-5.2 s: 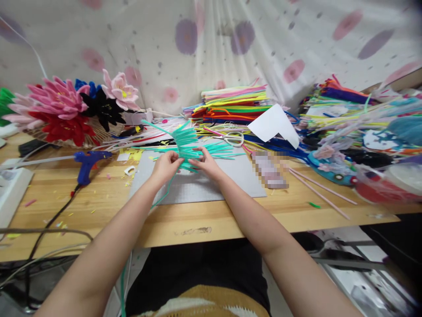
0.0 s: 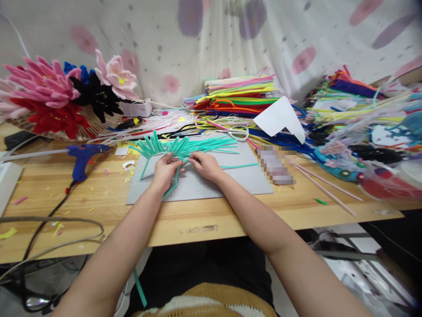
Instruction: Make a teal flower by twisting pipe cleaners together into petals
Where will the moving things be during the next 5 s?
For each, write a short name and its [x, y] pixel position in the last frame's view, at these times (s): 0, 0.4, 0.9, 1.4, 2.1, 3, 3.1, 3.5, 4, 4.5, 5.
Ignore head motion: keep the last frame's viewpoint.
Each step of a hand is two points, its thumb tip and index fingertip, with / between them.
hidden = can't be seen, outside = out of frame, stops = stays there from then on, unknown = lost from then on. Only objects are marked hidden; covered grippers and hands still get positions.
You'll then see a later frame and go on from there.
teal pipe cleaner flower piece with long stem: [171, 149] [171, 148] [172, 148] [175, 148] [178, 147] [177, 147] [177, 147] [181, 146] [180, 146] [182, 146] [179, 144]
left hand: [185, 160]/[176, 157] [187, 161]/[178, 156] [185, 162]/[177, 156] [187, 163]/[183, 156] [187, 164]/[183, 152] [189, 162]/[186, 157] [190, 162]/[185, 157] [189, 162]/[183, 154] [185, 166]/[183, 154] [186, 164]/[183, 154] [187, 160]/[190, 161]
right hand: [189, 160]/[188, 162] [188, 160]/[187, 162] [187, 159]/[189, 156] [188, 157]/[195, 144] [186, 162]/[192, 144] [187, 161]/[192, 141] [188, 160]/[191, 142] [188, 163]/[191, 144] [188, 164]/[191, 144] [183, 159]/[195, 143] [184, 156]/[192, 146]

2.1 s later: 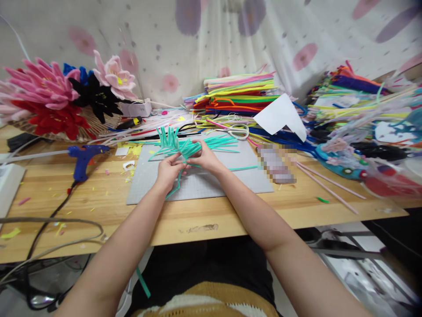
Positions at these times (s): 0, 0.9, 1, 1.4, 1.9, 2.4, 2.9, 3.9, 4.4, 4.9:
left hand: [187, 164]/[183, 152] [188, 162]/[185, 157] [189, 162]/[185, 156] [188, 162]/[183, 154] [185, 165]/[182, 154] [186, 164]/[183, 154] [187, 160]/[189, 160] [187, 158]/[186, 159] [191, 160]/[188, 160] [191, 162]/[187, 163]

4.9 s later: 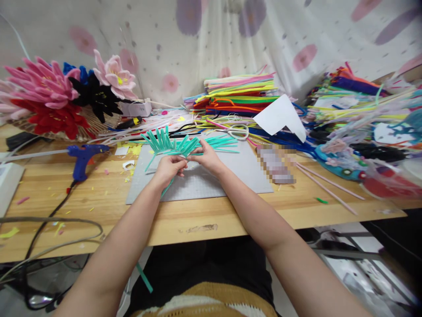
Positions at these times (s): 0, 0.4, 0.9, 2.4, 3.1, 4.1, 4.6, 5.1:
teal pipe cleaner flower piece with long stem: [174, 145] [175, 146] [175, 146] [169, 151] stops
left hand: [190, 162]/[187, 163] [187, 161]/[185, 160] [187, 155]/[181, 158] [184, 157]/[180, 159] [182, 155]/[180, 157] [188, 161]/[182, 159] [187, 159]/[184, 160] [184, 160]/[180, 161]
right hand: [187, 158]/[190, 142] [186, 157]/[191, 144] [190, 157]/[193, 151] [199, 153]/[198, 155] [198, 151]/[198, 155] [195, 157]/[193, 156] [196, 160]/[195, 157] [198, 159]/[196, 158]

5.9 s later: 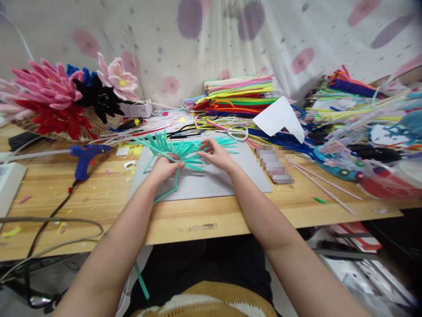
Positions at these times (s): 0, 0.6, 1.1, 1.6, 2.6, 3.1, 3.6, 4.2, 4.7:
teal pipe cleaner flower piece with long stem: [175, 152] [194, 150] [197, 148] [201, 154] [204, 158] [180, 147] [188, 144] [186, 149] [185, 149]
left hand: [186, 163]/[183, 164] [191, 151]/[187, 143] [188, 152]/[187, 143] [188, 152]/[185, 147] [189, 155]/[185, 152] [174, 149]/[169, 151] [178, 152]/[173, 154] [180, 152]/[177, 154] [179, 154]/[177, 157]
right hand: [196, 154]/[199, 146] [197, 159]/[196, 150] [208, 138]/[194, 148] unknown

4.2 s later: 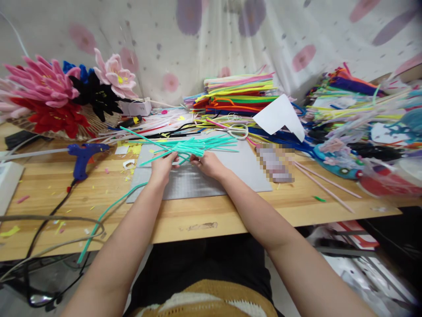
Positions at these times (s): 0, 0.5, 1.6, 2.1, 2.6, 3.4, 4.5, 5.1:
teal pipe cleaner flower piece with long stem: [185, 148] [185, 148] [190, 142] [191, 142] [192, 142] [187, 144] [178, 143] [176, 143]

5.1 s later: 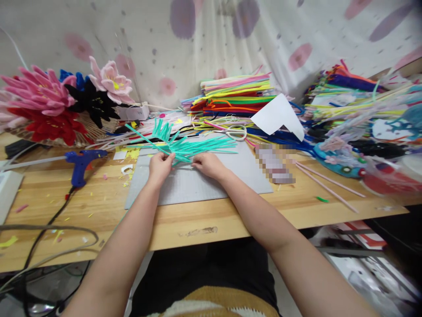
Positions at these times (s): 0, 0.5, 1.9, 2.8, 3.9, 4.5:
teal pipe cleaner flower piece with long stem: [174, 147] [174, 145] [171, 147] [171, 147] [180, 141] [180, 138]
left hand: [175, 154]/[172, 160] [178, 152]/[174, 158] [174, 152]/[172, 156] [175, 153]/[172, 159] [183, 152]/[175, 150] [189, 152]/[187, 151]
right hand: [193, 165]/[194, 166] [188, 161]/[190, 167] [191, 160]/[190, 160] [190, 160]/[191, 160] [185, 158]/[193, 148] [188, 153]/[193, 142]

